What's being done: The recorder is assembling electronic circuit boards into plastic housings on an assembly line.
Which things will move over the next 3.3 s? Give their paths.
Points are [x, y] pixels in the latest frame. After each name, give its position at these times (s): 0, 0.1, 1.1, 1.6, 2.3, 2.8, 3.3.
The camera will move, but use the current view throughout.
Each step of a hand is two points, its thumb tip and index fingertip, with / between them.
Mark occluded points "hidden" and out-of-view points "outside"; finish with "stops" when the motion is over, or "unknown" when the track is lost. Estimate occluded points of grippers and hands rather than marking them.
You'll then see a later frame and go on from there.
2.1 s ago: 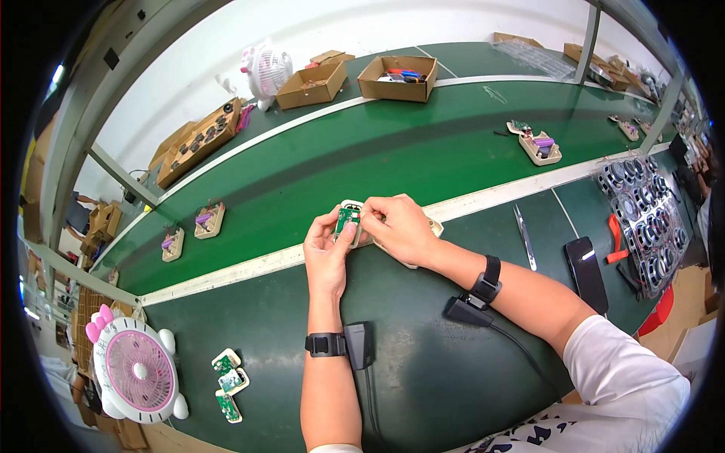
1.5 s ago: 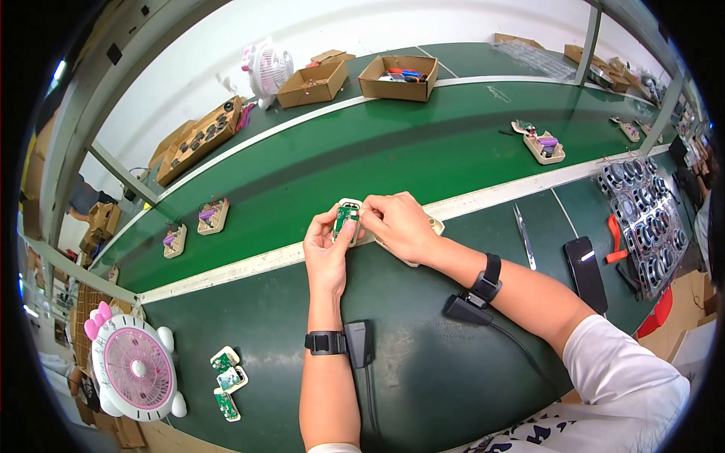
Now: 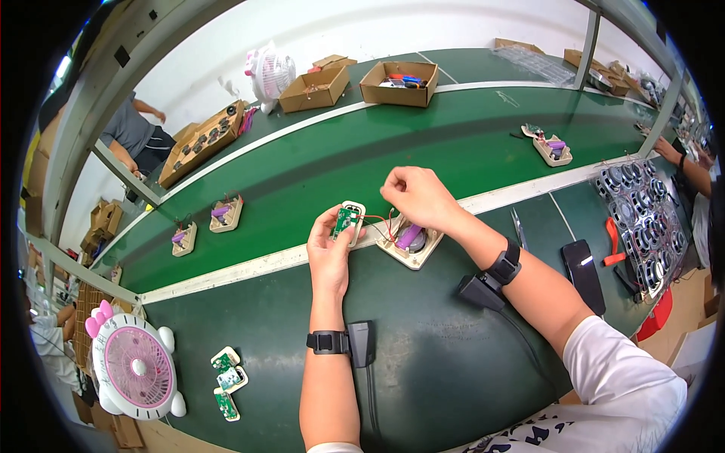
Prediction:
left hand: [352, 226]/[342, 206] [353, 225]/[342, 206] [363, 226]/[350, 211] [364, 228]/[351, 215] stops
right hand: [387, 192]/[392, 196] [391, 201]/[401, 204] [377, 226]/[379, 223] [378, 226]/[380, 224] [377, 226]/[385, 227] [377, 228]/[385, 227] [374, 231]/[382, 233]

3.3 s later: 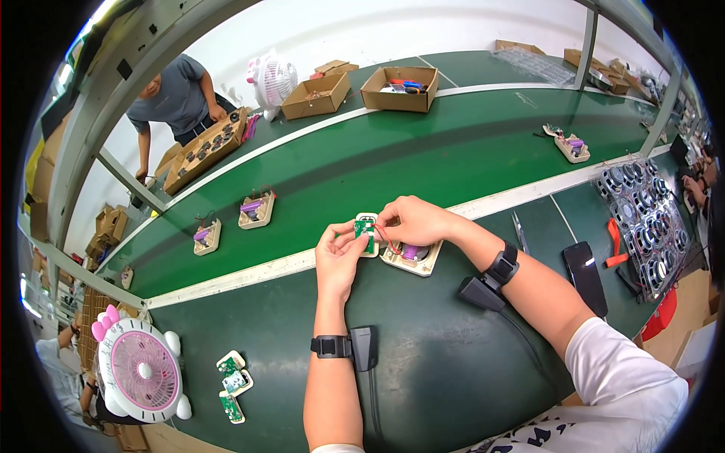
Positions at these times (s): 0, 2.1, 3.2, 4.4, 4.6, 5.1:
green circuit board in cream cover: [366, 233] [403, 170] [464, 138] stops
cream housing with purple battery: [411, 251] [428, 170] [489, 161] stops
green circuit board in cream cover: [230, 364] [230, 364] [234, 359] [326, 244] [314, 245] [310, 247]
cream housing with purple battery: [256, 210] [256, 210] [256, 210] [256, 210] [256, 210] [291, 213]
left hand: [366, 236]/[357, 225] [365, 230]/[369, 231] [234, 356]/[224, 335] [314, 231]/[320, 218] [294, 241]/[298, 227] [300, 242]/[298, 232]
right hand: [377, 237]/[385, 239] [425, 184]/[430, 147] [372, 238]/[371, 230] [364, 232]/[359, 212] [325, 229]/[312, 203] [332, 215]/[327, 200]

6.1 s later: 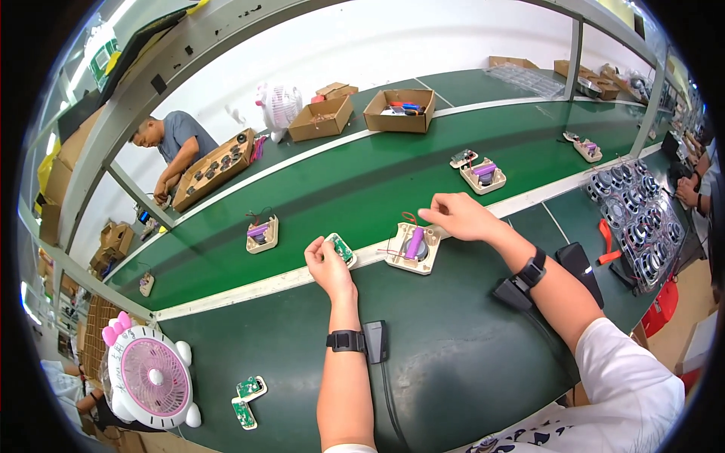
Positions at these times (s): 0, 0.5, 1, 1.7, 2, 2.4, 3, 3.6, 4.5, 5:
green circuit board in cream cover: [340, 250] [348, 247] [351, 238] [358, 232] [358, 234] [359, 235] [364, 233] [364, 235] stops
left hand: [323, 242]/[321, 238] [340, 240]/[333, 235] [340, 236]/[336, 226] [357, 242]/[343, 227] [358, 243]/[347, 225] [360, 241]/[348, 224] [364, 240]/[354, 225] [366, 243]/[356, 227] [359, 241]/[348, 226] [357, 242]/[352, 230]
right hand: [420, 223]/[438, 223] [381, 217]/[394, 227] [374, 217]/[364, 221] [375, 231]/[374, 224] [375, 232]/[374, 225] [376, 233]/[375, 225] [377, 232]/[378, 224] [376, 233]/[383, 224] [386, 254]/[392, 252] [386, 251]/[385, 245]

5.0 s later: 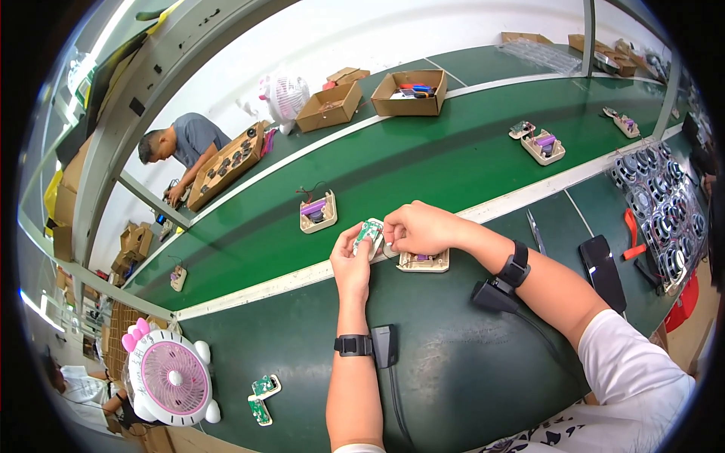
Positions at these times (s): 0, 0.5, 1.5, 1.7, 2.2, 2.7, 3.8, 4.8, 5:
green circuit board in cream cover: [368, 237] [377, 244] [381, 245] [383, 246] [383, 246] [386, 245] [389, 244] [383, 245] [390, 257]
cream housing with purple battery: [424, 255] [424, 255] [424, 255] [424, 255] [424, 255] [424, 255] [424, 255] [424, 255] [440, 260]
left hand: [369, 237]/[363, 224] [377, 242]/[370, 238] [380, 243]/[371, 240] [382, 243]/[375, 241] [381, 245]/[374, 241] [382, 245]/[376, 241] [383, 247]/[379, 242] [379, 242]/[375, 238] [361, 237]/[358, 244]
right hand: [398, 247]/[397, 240] [396, 244]/[399, 232] [397, 244]/[399, 236] [403, 243]/[400, 238] [398, 245]/[398, 235] [399, 243]/[399, 234] [400, 241]/[400, 233] [396, 254]/[405, 229] [409, 285]/[402, 235]

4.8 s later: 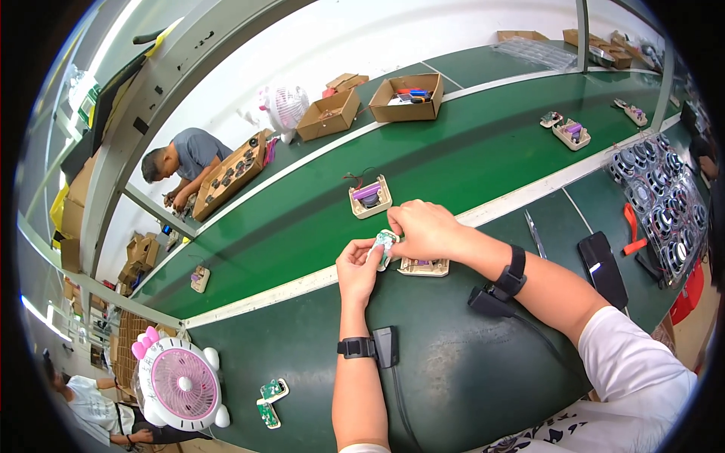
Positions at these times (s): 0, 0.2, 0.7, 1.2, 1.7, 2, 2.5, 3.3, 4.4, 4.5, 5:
green circuit board in cream cover: [384, 248] [391, 260] [457, 158] [471, 150] stops
cream housing with purple battery: [424, 264] [425, 265] [455, 220] [491, 162] stops
green circuit board in cream cover: [274, 391] [274, 391] [274, 391] [274, 391] [274, 391] [274, 391] [274, 391] [274, 391] [274, 391] [274, 391] [280, 335]
cream housing with purple battery: [369, 197] [369, 197] [369, 197] [369, 197] [369, 197] [380, 190] [393, 185] [364, 239] [406, 280] stops
left hand: [382, 246]/[378, 242] [364, 241]/[362, 248] [220, 278]/[216, 259] [300, 304]/[290, 290] [278, 328]/[264, 308] [263, 342]/[247, 320] [239, 362]/[222, 334] [215, 387]/[194, 360] [149, 388]/[136, 372] [254, 373]/[239, 350] [302, 330]/[287, 332]
right hand: [399, 257]/[407, 232] [412, 287]/[405, 238] [425, 187]/[443, 154] [405, 195]/[409, 170] [410, 216]/[403, 191] [409, 216]/[399, 196] [413, 211]/[410, 195] [393, 246]/[391, 239] [362, 271]/[363, 265] [370, 256]/[373, 250] [374, 259]/[372, 251]

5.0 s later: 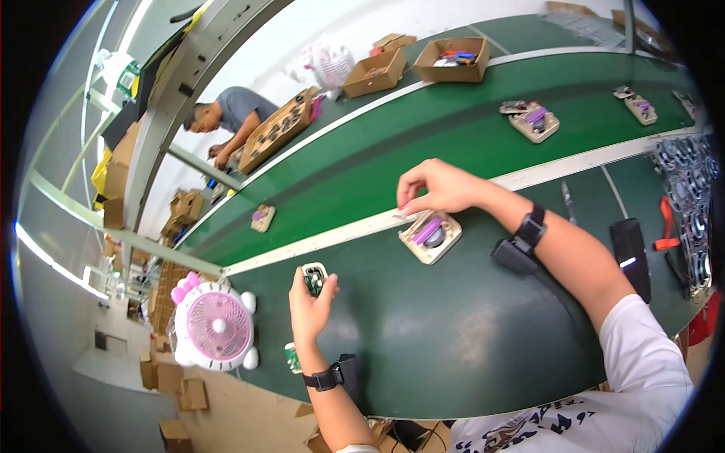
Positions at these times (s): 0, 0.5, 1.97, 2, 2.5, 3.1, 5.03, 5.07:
green circuit board in cream cover: [314, 279] [399, 230] [396, 220] [396, 220] [399, 222] [400, 224] [406, 226] [406, 226]
left hand: [336, 276]/[322, 277] [417, 225]/[422, 224] [404, 216]/[392, 206] [404, 216]/[392, 206] [406, 217]/[396, 208] [407, 219]/[400, 211] stops
right hand: [407, 213]/[406, 206] [419, 205]/[411, 199] [417, 214]/[420, 201] [417, 214]/[420, 201] [417, 214]/[420, 202] [418, 215]/[417, 205] [429, 221]/[430, 216] [429, 221]/[430, 216]

